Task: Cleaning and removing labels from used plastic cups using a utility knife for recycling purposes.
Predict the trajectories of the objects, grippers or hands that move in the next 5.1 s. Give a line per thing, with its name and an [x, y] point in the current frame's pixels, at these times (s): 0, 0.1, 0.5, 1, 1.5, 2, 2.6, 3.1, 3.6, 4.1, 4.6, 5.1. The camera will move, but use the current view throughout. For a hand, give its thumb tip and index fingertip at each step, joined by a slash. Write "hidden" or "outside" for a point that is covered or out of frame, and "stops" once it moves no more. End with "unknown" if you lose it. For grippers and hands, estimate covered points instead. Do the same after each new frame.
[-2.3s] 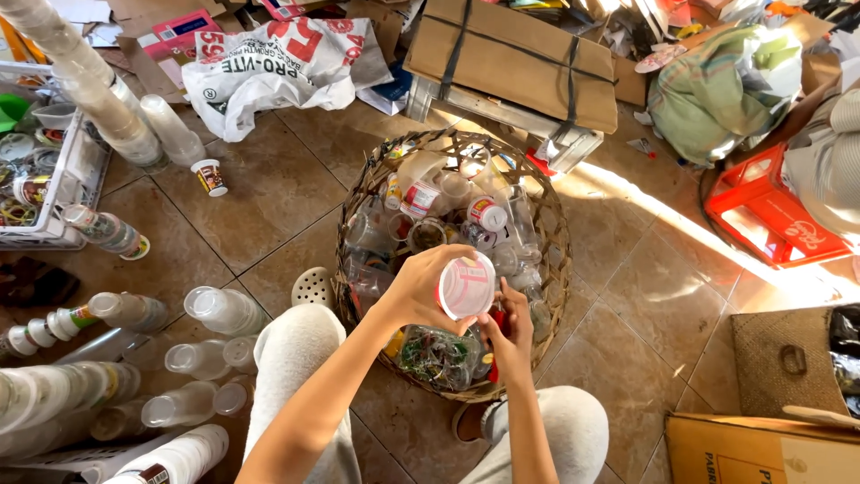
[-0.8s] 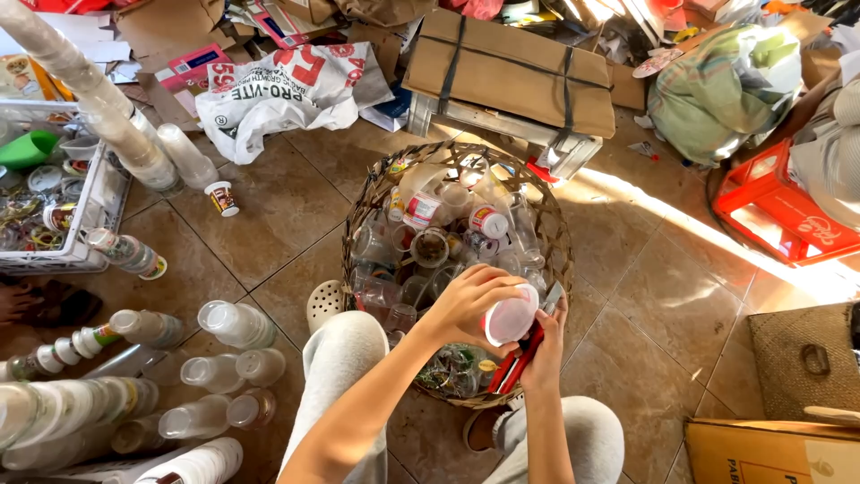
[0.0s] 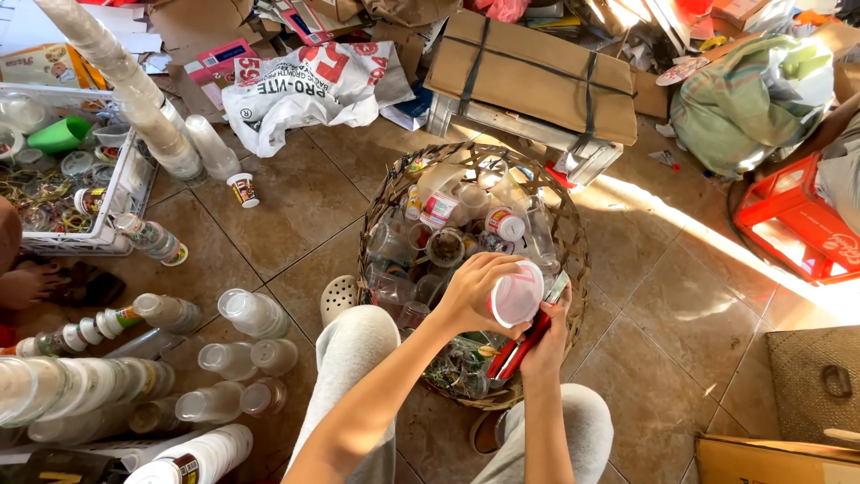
white plastic cup with red-pink label: [515, 293] [513, 295] [513, 291] [498, 268] [483, 275] [487, 275] [492, 272] [492, 276] [500, 300] [499, 284] [494, 278] [499, 304]
red utility knife: [525, 336] [525, 336] [525, 341] [520, 339] [523, 328] [525, 329] [525, 330] [532, 332] [550, 327] [537, 328] [536, 333] [527, 337]
left hand: [531, 323]/[521, 270] [530, 322]/[518, 270] [530, 319]/[518, 266] [520, 295]/[495, 245] [492, 303]/[484, 257] [497, 308]/[485, 259] [501, 304]/[488, 262] [503, 313]/[486, 263] [504, 337]/[492, 286] [510, 318]/[490, 272] [501, 313]/[490, 257] [506, 314]/[494, 279]
right hand: [544, 307]/[564, 281] [542, 308]/[562, 281] [538, 308]/[558, 281] [529, 304]/[532, 283] [508, 322]/[505, 303] [509, 323]/[507, 306] [510, 319]/[512, 303] [515, 321]/[514, 305] [538, 310]/[536, 295] [517, 319]/[518, 302] [521, 326]/[520, 311] [515, 329]/[518, 313]

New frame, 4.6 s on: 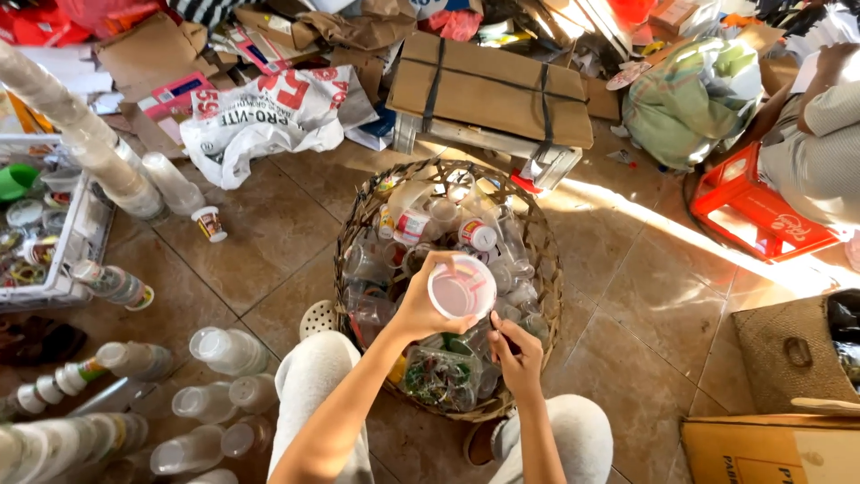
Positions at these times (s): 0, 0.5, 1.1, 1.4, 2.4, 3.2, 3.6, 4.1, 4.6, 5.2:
white plastic cup with red-pink label: [461, 289] [469, 313] [461, 297] [460, 301] [460, 302] [457, 290] [455, 292] [449, 283] [460, 293] [444, 292]
red utility knife: [508, 339] [500, 343] [493, 333] [497, 332] [500, 326] [496, 331] [495, 336] [498, 336] [503, 333] [479, 335]
left hand: [470, 323]/[455, 269] [476, 323]/[462, 290] [475, 309]/[457, 276] [473, 316]/[455, 278] [473, 318]/[457, 279] [470, 320]/[449, 278] [468, 325]/[450, 279] [470, 316]/[441, 266] [473, 326]/[455, 280] [449, 323]/[438, 278]
right hand: [493, 333]/[490, 318] [488, 337]/[489, 320] [476, 317]/[475, 305] [483, 316]/[481, 303] [494, 311]/[491, 294] [474, 322]/[472, 313] [471, 327]/[468, 322] [481, 325]/[478, 323] [486, 318]/[483, 314] [462, 326]/[455, 312]

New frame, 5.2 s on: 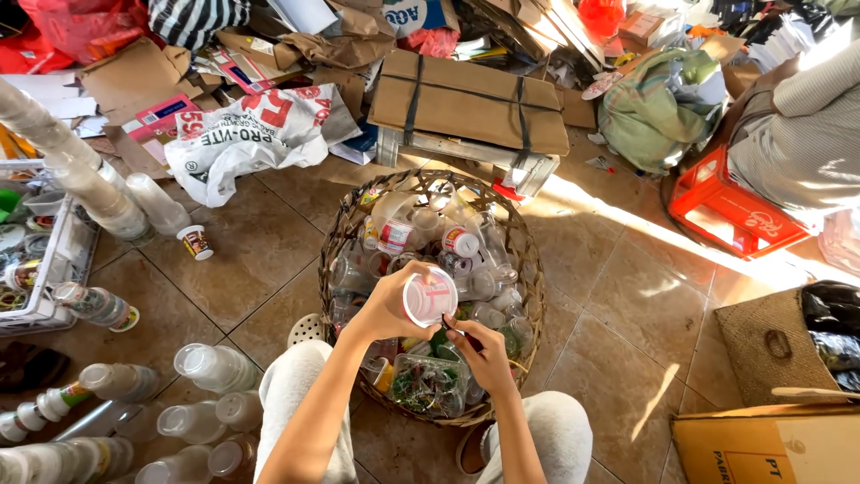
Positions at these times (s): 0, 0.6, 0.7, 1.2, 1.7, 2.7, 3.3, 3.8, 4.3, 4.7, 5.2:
white plastic cup with red-pink label: [430, 297] [431, 295] [431, 297] [403, 308] [394, 316] [420, 302] [413, 291] [435, 305] [455, 343] [463, 349] [467, 321]
red utility knife: [468, 339] [467, 339] [467, 340] [485, 355] [466, 373] [465, 361] [475, 349] [491, 344] [497, 349] [506, 345] [505, 367]
left hand: [437, 328]/[423, 284] [437, 327]/[434, 271] [436, 329]/[437, 273] [410, 341]/[415, 281] [400, 348]/[406, 289] [431, 331]/[431, 268] [438, 311]/[399, 259] [449, 324]/[435, 267] [458, 377]/[464, 321] [453, 374]/[472, 326] [468, 343]/[448, 268]
right hand: [451, 330]/[443, 317] [447, 332]/[442, 318] [449, 330]/[443, 315] [459, 350]/[457, 341] [451, 375]/[443, 361] [454, 369]/[454, 368] [474, 356]/[461, 342] [478, 338]/[483, 308] [470, 333]/[486, 310] [475, 332]/[483, 327] [505, 324]/[499, 330]

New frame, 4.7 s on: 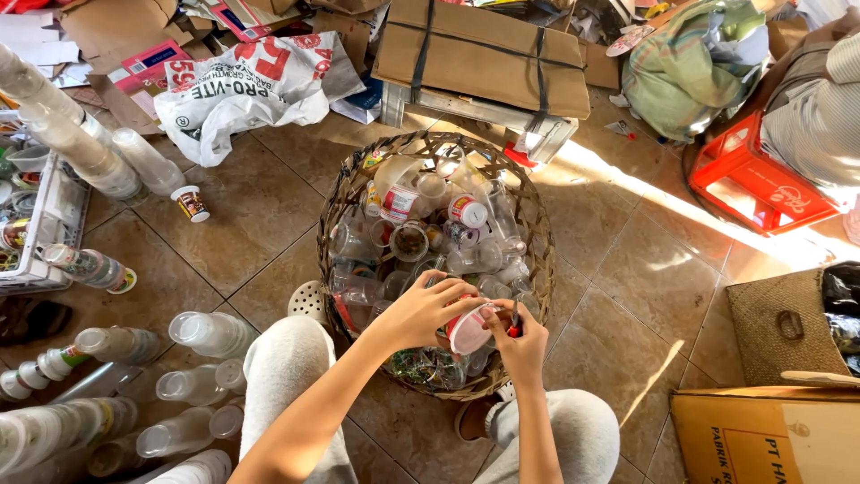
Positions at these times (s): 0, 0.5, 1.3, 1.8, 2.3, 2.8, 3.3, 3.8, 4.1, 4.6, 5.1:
white plastic cup with red-pink label: [469, 327] [474, 299] [454, 290] [454, 288] [456, 287] [450, 279] [440, 276] [436, 275] [437, 276] [435, 278] [445, 288]
red utility knife: [515, 324] [512, 346] [495, 345] [495, 342] [494, 342] [488, 334] [490, 321] [490, 322] [492, 324] stops
left hand: [458, 351]/[479, 304] [475, 323]/[457, 243] [444, 251]/[457, 267] [448, 253]/[446, 254] [453, 252]/[450, 252] [435, 243]/[449, 252] [425, 239]/[442, 252] [419, 237]/[437, 249] [422, 238]/[438, 248] [417, 242]/[438, 252] [433, 250]/[449, 262]
right hand: [483, 310]/[491, 305] [513, 302]/[508, 308] [488, 304]/[488, 306] [486, 304]/[488, 304] [488, 306]/[489, 305] [505, 301]/[498, 277] [473, 307]/[476, 284] [473, 307]/[472, 285] [474, 308]/[472, 286] [468, 317]/[466, 298] [471, 314]/[469, 306]

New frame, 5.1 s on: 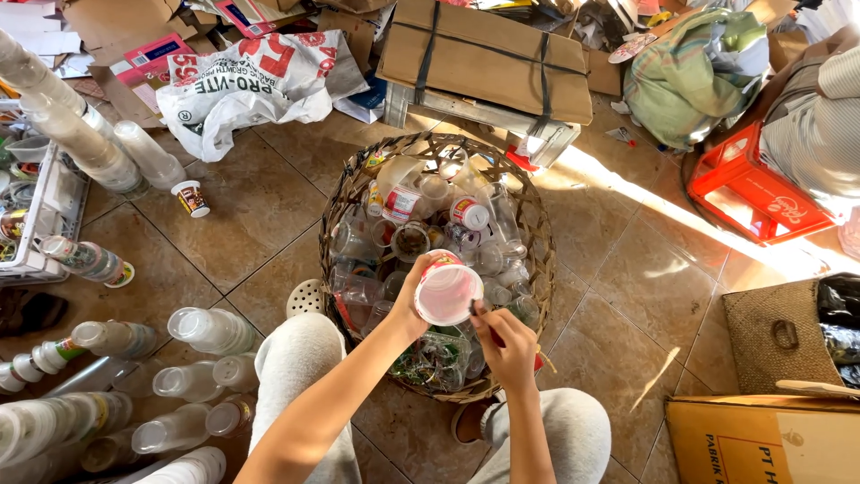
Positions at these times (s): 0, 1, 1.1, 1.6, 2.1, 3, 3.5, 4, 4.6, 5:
white plastic cup with red-pink label: [446, 289] [448, 290] [445, 286] [452, 286] [441, 279] [443, 287] [434, 276] stops
red utility knife: [493, 332] [487, 329] [481, 337] [483, 339] [488, 333] [476, 327] [471, 319] stops
left hand: [436, 250]/[451, 262] [436, 258]/[446, 261] [429, 254]/[445, 260] [443, 252]/[458, 256] [428, 245]/[450, 249] [431, 251]/[447, 259] [418, 238]/[434, 244] [420, 236]/[434, 243] [418, 237]/[433, 244] [415, 243]/[430, 247]
right hand: [473, 315]/[471, 307] [466, 321]/[467, 321] [457, 328]/[457, 317] [462, 327]/[462, 315] [467, 321]/[469, 310] [460, 314]/[460, 296] [456, 314]/[472, 278] [458, 311]/[474, 278] stops

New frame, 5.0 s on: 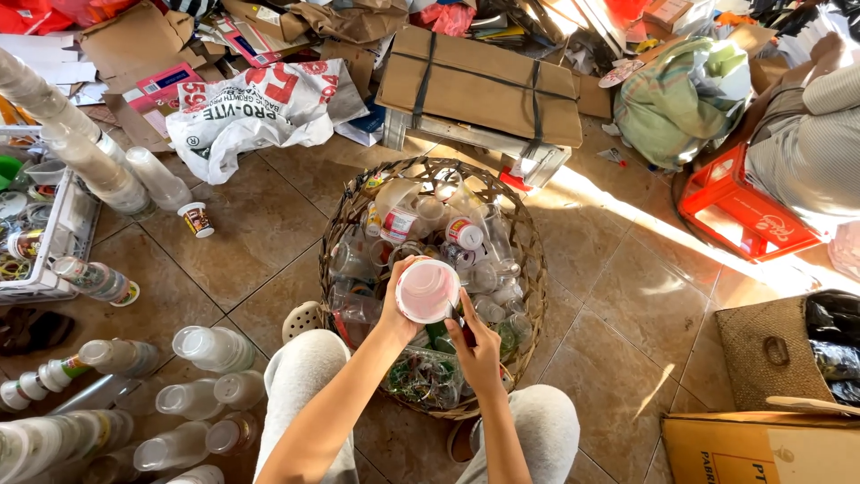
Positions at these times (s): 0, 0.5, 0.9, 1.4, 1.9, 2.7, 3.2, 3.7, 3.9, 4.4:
white plastic cup with red-pink label: [427, 290] [428, 290] [428, 291] [428, 292] [428, 289] [435, 299] [441, 303] [444, 304] [436, 298] [429, 291]
red utility knife: [465, 328] [467, 331] [470, 332] [470, 333] [484, 334] [477, 333] stops
left hand: [408, 259]/[423, 262] [411, 255]/[425, 261] [413, 255]/[426, 262] [414, 256]/[427, 262] [411, 257]/[423, 261] [433, 264]/[448, 273] [443, 270]/[452, 276] [443, 271]/[450, 276] [434, 258]/[447, 266] [424, 251]/[438, 259]
right hand: [449, 321]/[462, 288] [451, 325]/[461, 292] [455, 325]/[462, 292] [452, 324]/[460, 288] [467, 323]/[480, 289] [459, 328]/[476, 297] [459, 329]/[478, 296] [460, 324]/[483, 290] [458, 326]/[478, 295] [456, 328]/[462, 304]

